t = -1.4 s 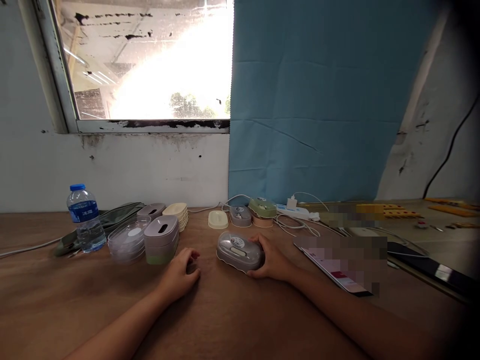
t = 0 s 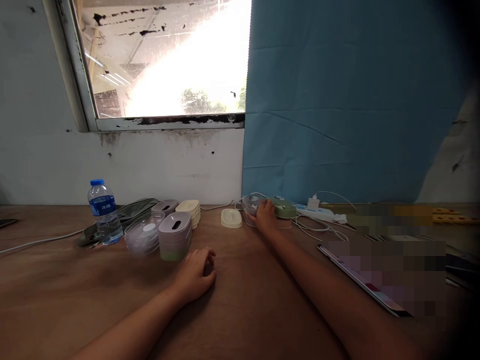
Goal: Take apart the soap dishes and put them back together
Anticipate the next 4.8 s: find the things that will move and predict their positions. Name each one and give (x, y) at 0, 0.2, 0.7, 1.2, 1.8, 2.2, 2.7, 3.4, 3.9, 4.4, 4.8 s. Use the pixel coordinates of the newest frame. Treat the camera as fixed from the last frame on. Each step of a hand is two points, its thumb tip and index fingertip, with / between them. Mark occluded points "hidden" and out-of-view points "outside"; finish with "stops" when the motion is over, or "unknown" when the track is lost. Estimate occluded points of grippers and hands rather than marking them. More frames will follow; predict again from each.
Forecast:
cream soap dish base: (231, 218) (231, 218) (231, 218) (231, 217) (229, 229) (242, 286) (243, 296) (246, 285) (248, 299) stops
grey slotted soap dish insert: (175, 226) (175, 226) (175, 226) (175, 226) (175, 226) (176, 224) (175, 224) (230, 243) (245, 274) (244, 277) (245, 278)
left hand: (212, 272)/(216, 260) (212, 272)/(216, 260) (212, 272)/(216, 261) (213, 272)/(216, 264) (210, 265)/(216, 260) (185, 239)/(189, 228) (184, 236)/(185, 230) (219, 269)/(221, 262) (225, 293)/(230, 280) (224, 295)/(228, 281) (223, 295)/(231, 283)
right hand: (249, 212)/(259, 200) (250, 211)/(260, 199) (239, 220)/(240, 204) (231, 228)/(230, 222) (244, 242)/(236, 240) (276, 285)/(265, 288) (275, 289)/(265, 294) (278, 268)/(272, 263) (277, 312)/(253, 261) stops

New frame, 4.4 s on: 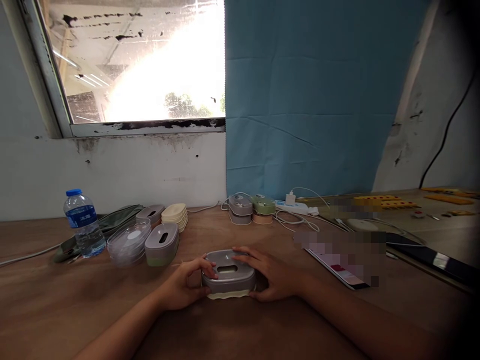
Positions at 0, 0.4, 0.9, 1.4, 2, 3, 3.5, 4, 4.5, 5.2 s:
clear soap dish lid with sticker: (128, 240) (128, 240) (128, 240) (128, 240) (128, 240) (135, 238) (167, 210) (214, 234) (219, 253) (230, 261)
left hand: (209, 292)/(212, 278) (208, 292)/(216, 279) (209, 291)/(218, 283) (209, 295)/(217, 293) (185, 257)/(194, 249) (140, 237)/(135, 241) (150, 213)/(150, 216) (198, 250)/(197, 253) (230, 303)/(215, 245) (209, 260)/(204, 246)
right hand: (255, 298)/(234, 257) (258, 298)/(233, 258) (257, 295)/(233, 260) (259, 296)/(232, 266) (259, 298)/(233, 268) (258, 299)/(234, 270) (258, 292)/(235, 260) (251, 277)/(236, 251) (236, 317)/(234, 248) (252, 289)/(241, 242)

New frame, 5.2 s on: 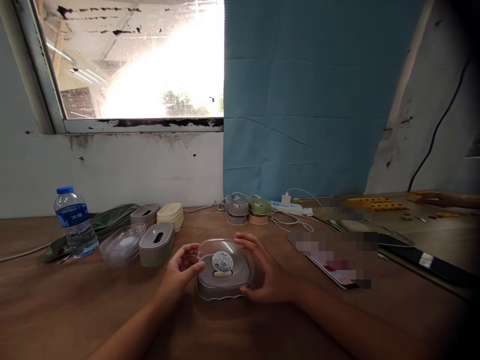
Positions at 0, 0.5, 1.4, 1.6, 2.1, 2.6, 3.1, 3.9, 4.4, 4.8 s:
cream soap dish base: (222, 296) (222, 295) (222, 296) (223, 296) (224, 288) (224, 271) (223, 267) (221, 261) stops
grey slotted soap dish insert: (223, 277) (222, 277) (223, 277) (224, 277) (227, 271) (225, 255) (214, 250) (222, 247) stops
clear soap dish lid with sticker: (225, 262) (223, 268) (223, 269) (224, 269) (227, 263) (224, 248) (212, 245) (221, 240) stops
left hand: (204, 261)/(199, 247) (206, 262)/(200, 258) (205, 262)/(201, 259) (205, 262)/(203, 259) (204, 264)/(202, 253) (199, 263)/(196, 259) stops
right hand: (246, 290)/(237, 243) (242, 289)/(230, 250) (250, 298)/(233, 252) (251, 300)/(235, 256) (244, 295)/(239, 256) (248, 273)/(232, 254) (229, 267)/(219, 255) (234, 260)/(229, 244) (236, 263)/(231, 245) (235, 266)/(230, 247)

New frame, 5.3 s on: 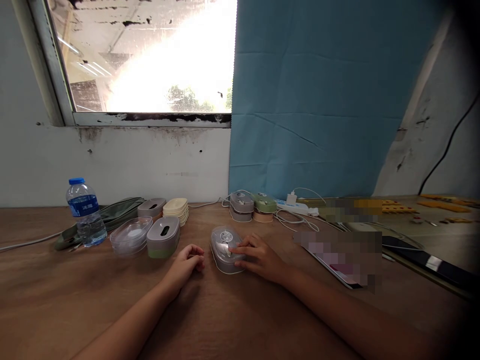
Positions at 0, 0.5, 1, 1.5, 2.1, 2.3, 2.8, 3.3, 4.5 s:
grey slotted soap dish insert: (227, 251) (221, 250) (214, 217) (220, 212) stops
clear soap dish lid with sticker: (226, 242) (221, 241) (214, 212) (220, 207) stops
cream soap dish base: (175, 205) (175, 205) (175, 205) (175, 205) (175, 205) (175, 205) (181, 204) (188, 195) (232, 276)
left hand: (204, 257)/(202, 254) (205, 258)/(202, 254) (203, 258)/(202, 254) (204, 257)/(202, 254) (200, 260)/(205, 259) (194, 252)/(199, 251) (186, 205)/(183, 202) (194, 208)/(192, 206) (173, 241)/(174, 233)
right hand: (238, 264)/(230, 251) (229, 268)/(222, 249) (219, 228)/(213, 215) (221, 224)/(221, 209) (230, 263)/(226, 259) (256, 278)/(261, 283) (258, 277)/(265, 283) (261, 273)/(267, 277) (262, 294)/(251, 286)

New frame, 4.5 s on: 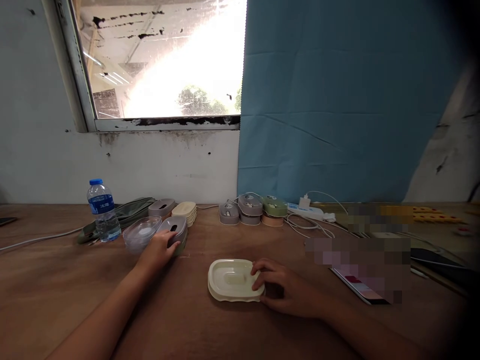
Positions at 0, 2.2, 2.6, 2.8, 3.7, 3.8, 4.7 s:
cream soap dish base: (235, 280) (235, 297) stops
grey slotted soap dish insert: (173, 229) (236, 276) stops
clear soap dish lid with sticker: (142, 232) (171, 212) (217, 229) (222, 230) (242, 241) (238, 251) (237, 270)
left hand: (179, 241)/(181, 234) (150, 219)/(156, 223) (196, 240)/(198, 241) (200, 243)/(202, 246) (216, 283)/(208, 248) (217, 300)/(209, 250) (218, 303)/(218, 257)
right hand: (266, 301)/(255, 292) (263, 303)/(245, 282) (262, 300)/(246, 276) (262, 290)/(249, 274) (255, 275)/(254, 235) (258, 282)/(249, 241) (257, 307)/(240, 254)

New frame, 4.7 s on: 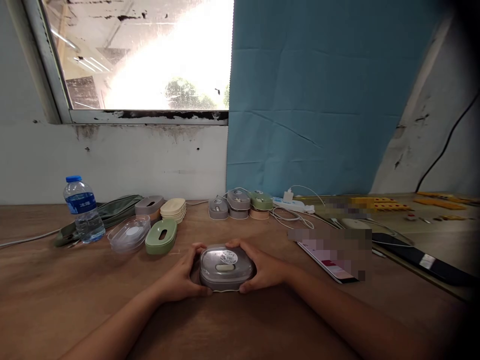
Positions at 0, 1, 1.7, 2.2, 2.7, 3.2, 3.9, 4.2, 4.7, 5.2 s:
cream soap dish base: (226, 289) (221, 266) hidden hidden hidden hidden hidden hidden hidden hidden
grey slotted soap dish insert: (226, 270) (223, 252) (217, 201) stops
clear soap dish lid with sticker: (227, 261) (224, 245) (217, 196) stops
cream soap dish base: (173, 205) (173, 205) (173, 205) (173, 205) (173, 205) (173, 205) (181, 203) (220, 227) (238, 283) (232, 279)
left hand: (208, 294)/(208, 251) (190, 248)/(186, 244) (189, 249)/(187, 246) (183, 251)/(184, 248) (167, 247)/(171, 238) (170, 233)/(169, 227) (181, 207)/(181, 210) (213, 237)/(213, 238) (219, 308)/(230, 304) (175, 228)/(166, 233)
right hand: (245, 294)/(229, 247) (236, 278)/(223, 239) (211, 208)/(218, 193) (212, 203)/(220, 192) (231, 279)/(228, 277) (252, 270)/(246, 271) (253, 271)/(245, 268) (255, 261)/(248, 255) (255, 310)/(249, 294) (253, 297)/(249, 293)

